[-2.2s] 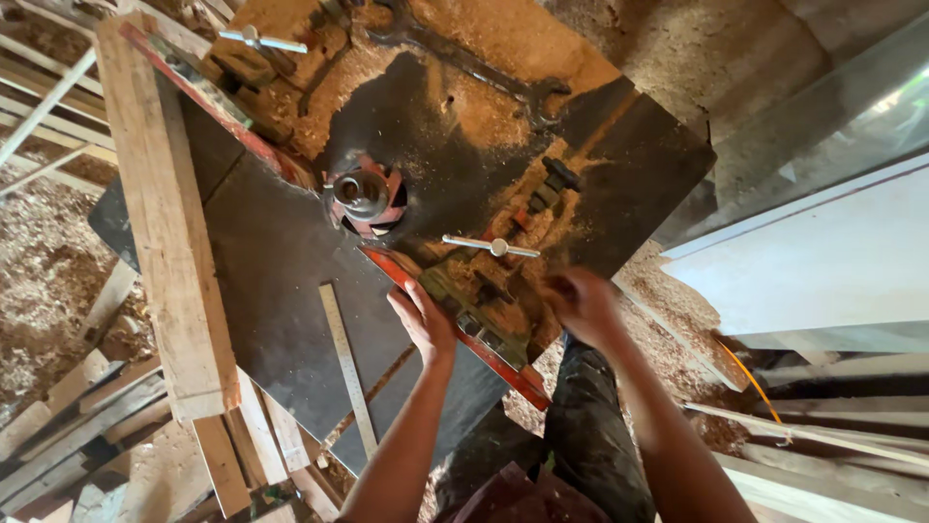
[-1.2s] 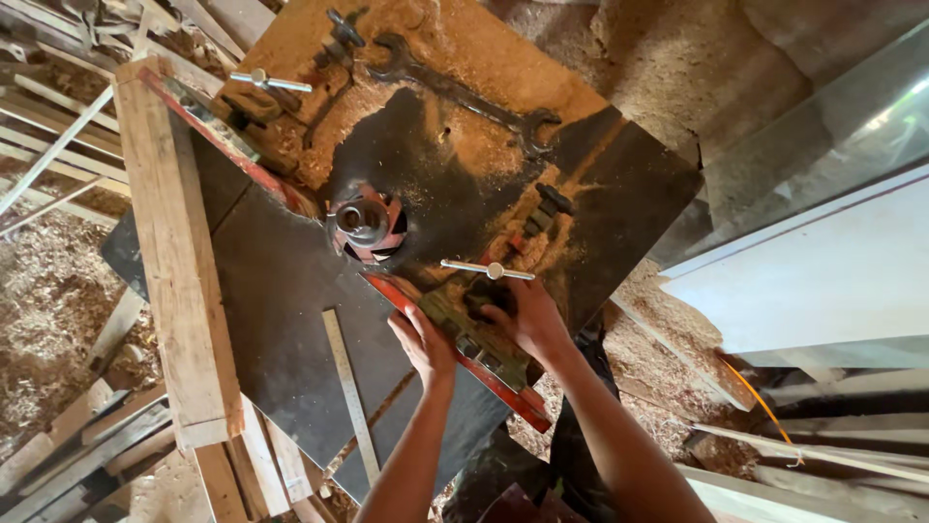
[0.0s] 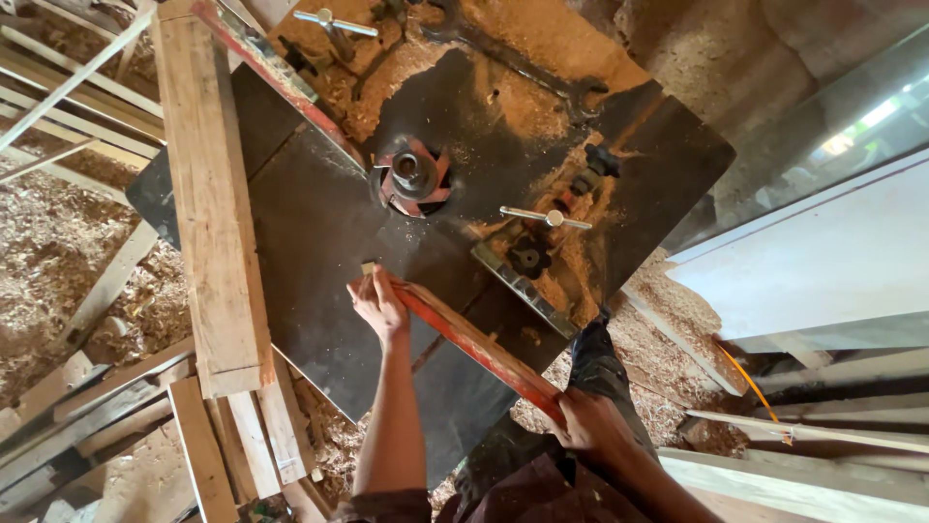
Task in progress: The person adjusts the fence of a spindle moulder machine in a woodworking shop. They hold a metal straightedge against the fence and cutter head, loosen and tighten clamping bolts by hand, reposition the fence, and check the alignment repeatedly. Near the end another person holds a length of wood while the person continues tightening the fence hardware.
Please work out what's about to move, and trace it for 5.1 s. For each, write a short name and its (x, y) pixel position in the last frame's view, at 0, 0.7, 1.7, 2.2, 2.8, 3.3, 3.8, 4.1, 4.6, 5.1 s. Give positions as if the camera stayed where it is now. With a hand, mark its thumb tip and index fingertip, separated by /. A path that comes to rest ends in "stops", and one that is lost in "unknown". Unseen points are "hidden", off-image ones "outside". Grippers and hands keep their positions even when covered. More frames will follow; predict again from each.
red metal fence plate: (472, 343) (377, 294) (370, 289) stops
steel ruler: (370, 272) (370, 272) (370, 272) (370, 272) (370, 272) (369, 365) (469, 360) (564, 273) (524, 376) (530, 374)
left hand: (375, 269)/(396, 282) (397, 274)/(341, 265) (541, 254)/(534, 255) (328, 299)/(318, 309) (398, 344)/(374, 352) (398, 405)/(390, 421) (496, 440)/(496, 433) (391, 360)/(361, 353) (401, 357)/(365, 351) (403, 357)/(366, 352)
right hand: (549, 419)/(564, 410) (430, 376)/(456, 359) (549, 297)/(557, 310) (562, 342)/(562, 335) (579, 363)/(565, 347) (542, 361)/(541, 354) (472, 353)/(461, 346) (582, 308)/(581, 281) (503, 313)/(520, 286) (516, 294)/(511, 287)

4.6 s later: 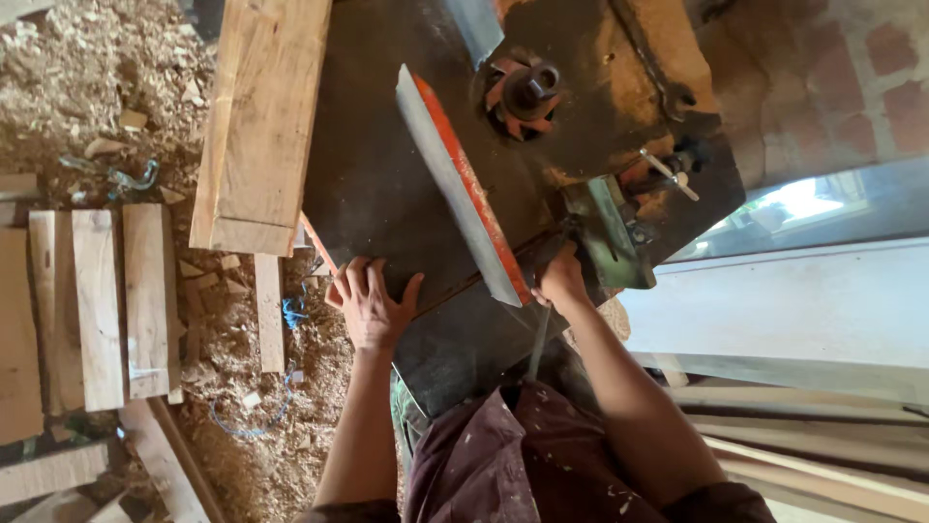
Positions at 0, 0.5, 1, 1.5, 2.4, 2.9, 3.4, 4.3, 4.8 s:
steel ruler: (543, 327) (548, 326) (561, 334) (550, 330) (586, 233) (583, 232) (578, 220) (585, 213) (582, 227)
right hand: (532, 265)/(551, 245) (549, 251)/(544, 244) (550, 262)/(543, 252) (543, 256)/(538, 254) (589, 247)/(605, 261) (584, 237)/(605, 246) (595, 230)/(606, 233) (613, 233)/(622, 237) (587, 234)/(606, 239)

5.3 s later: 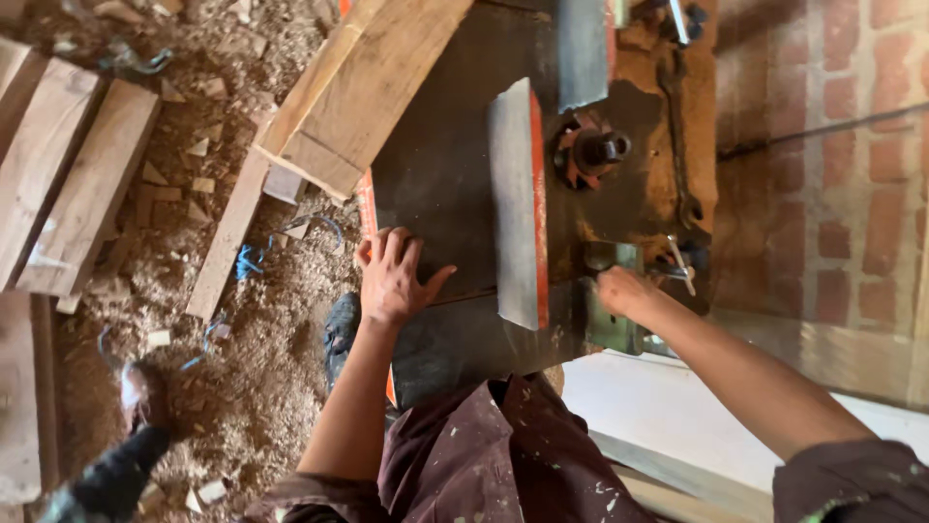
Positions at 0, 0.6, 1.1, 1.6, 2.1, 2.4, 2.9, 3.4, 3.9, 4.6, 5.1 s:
steel ruler: hidden hidden hidden hidden (611, 345) (496, 301) (374, 251) (377, 276) (455, 274) stops
left hand: (452, 272)/(422, 244) (450, 270)/(419, 243) (451, 268)/(421, 241) (445, 270)/(415, 240) (437, 265)/(410, 235) (441, 331)/(441, 316) (366, 266)/(353, 275) (359, 290)/(337, 286) (429, 277)/(408, 272) (532, 279)/(523, 263) (599, 291)/(580, 282)
right hand: (595, 291)/(599, 293) (591, 308)/(596, 309) (569, 300)/(581, 306) (542, 316)/(547, 317) (608, 338)/(594, 316) (522, 269)/(504, 250) (624, 320)/(620, 313) (593, 305)/(602, 292) (593, 317)/(600, 300) (607, 314)/(606, 296) (555, 301)/(561, 311)

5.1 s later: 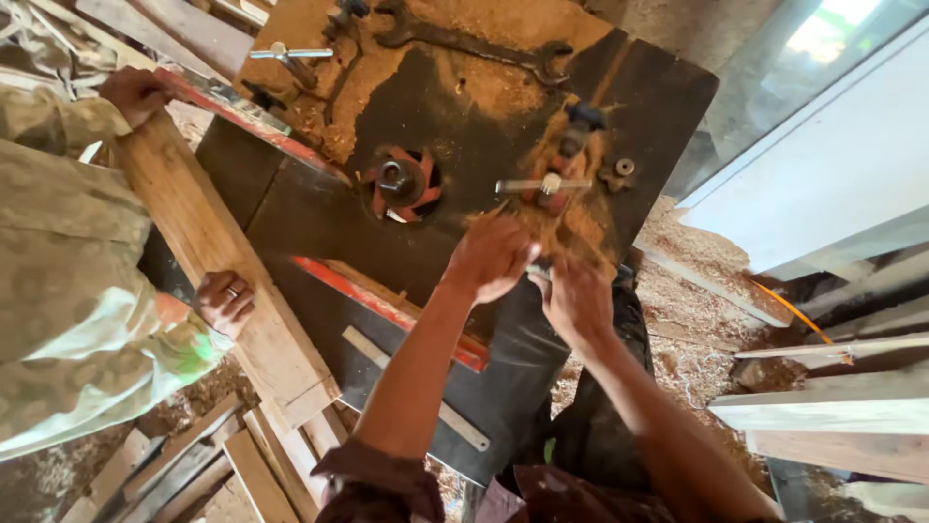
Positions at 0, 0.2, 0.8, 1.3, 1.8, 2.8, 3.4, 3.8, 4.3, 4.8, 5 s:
steel ruler: (415, 388) (415, 388) (415, 388) (415, 388) (415, 388) (415, 388) (415, 388) (415, 388) (412, 408) (413, 389) (525, 340)
left hand: (536, 245)/(524, 247) (530, 250)/(522, 252) (531, 238)/(525, 244) (540, 224)/(523, 241) (525, 220)/(517, 231) (539, 219)/(526, 230) (438, 261)/(429, 253) (424, 422)/(414, 444) (453, 441)/(458, 449) (467, 431)/(473, 425) (469, 399)/(457, 390)
right hand: (535, 272)/(557, 267) (534, 272)/(560, 265) (541, 308)/(546, 291) (524, 264)/(555, 248) (531, 290)/(542, 268) (531, 273)/(557, 257) (491, 307)/(481, 293) (591, 294)/(594, 288) (549, 372)/(547, 366) (446, 405)/(446, 401) (533, 340)/(539, 349)

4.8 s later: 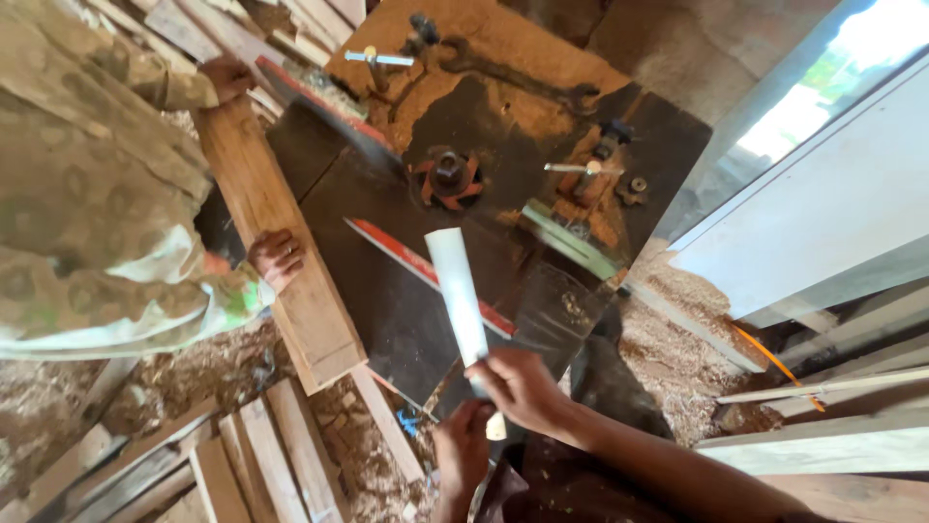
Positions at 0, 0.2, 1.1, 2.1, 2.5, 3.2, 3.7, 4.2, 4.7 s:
red metal fence plate: (427, 275) (427, 275) (427, 275) (427, 275) (427, 275) (427, 285) (528, 275) (551, 258) (554, 269)
steel ruler: (467, 327) (558, 305) (584, 390) (607, 421) (639, 415) (483, 331) (575, 320) (591, 298) (590, 319)
left hand: (485, 410)/(489, 407) (494, 371)/(482, 364) (454, 412)/(444, 401) (457, 392)/(448, 381) (415, 296)/(404, 286) (377, 268)/(384, 252) (479, 255)/(478, 249) (487, 241)/(491, 231) (486, 243)/(489, 238)
right hand: (474, 373)/(471, 372) (553, 327)/(555, 340) (569, 412)/(570, 421) (598, 381)/(604, 403) (632, 420)/(629, 442) (476, 340)/(486, 330) (589, 335)/(596, 321) (611, 305)/(623, 290) (620, 329)/(633, 319)

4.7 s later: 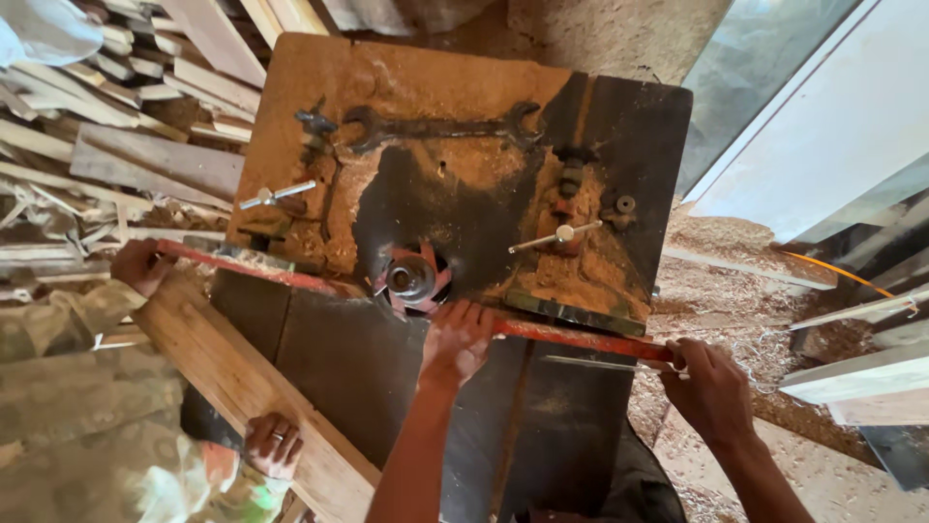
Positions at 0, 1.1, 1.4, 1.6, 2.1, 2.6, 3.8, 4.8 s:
red metal fence plate: (566, 337) (559, 332) (559, 332) (558, 333) (561, 333) (559, 330) (555, 317) (548, 313)
steel ruler: (627, 368) (529, 402) (528, 385) stops
black star knob: (620, 211) (620, 211) (619, 213) (622, 215) (603, 277) (566, 277) (580, 269) (600, 261)
left hand: (482, 327)/(482, 323) (406, 390)/(387, 388) (546, 406)/(529, 393) (530, 360)/(553, 338) (519, 349)/(543, 328) (539, 337)/(554, 328) (570, 323)/(584, 325) (585, 320)/(564, 316)
right hand: (664, 366)/(676, 352) (566, 407)/(561, 377) (618, 239)/(613, 200) (626, 229)/(626, 204) (605, 300)/(594, 276) (578, 294)/(548, 261) (604, 270)/(579, 254) (600, 232)/(580, 245)

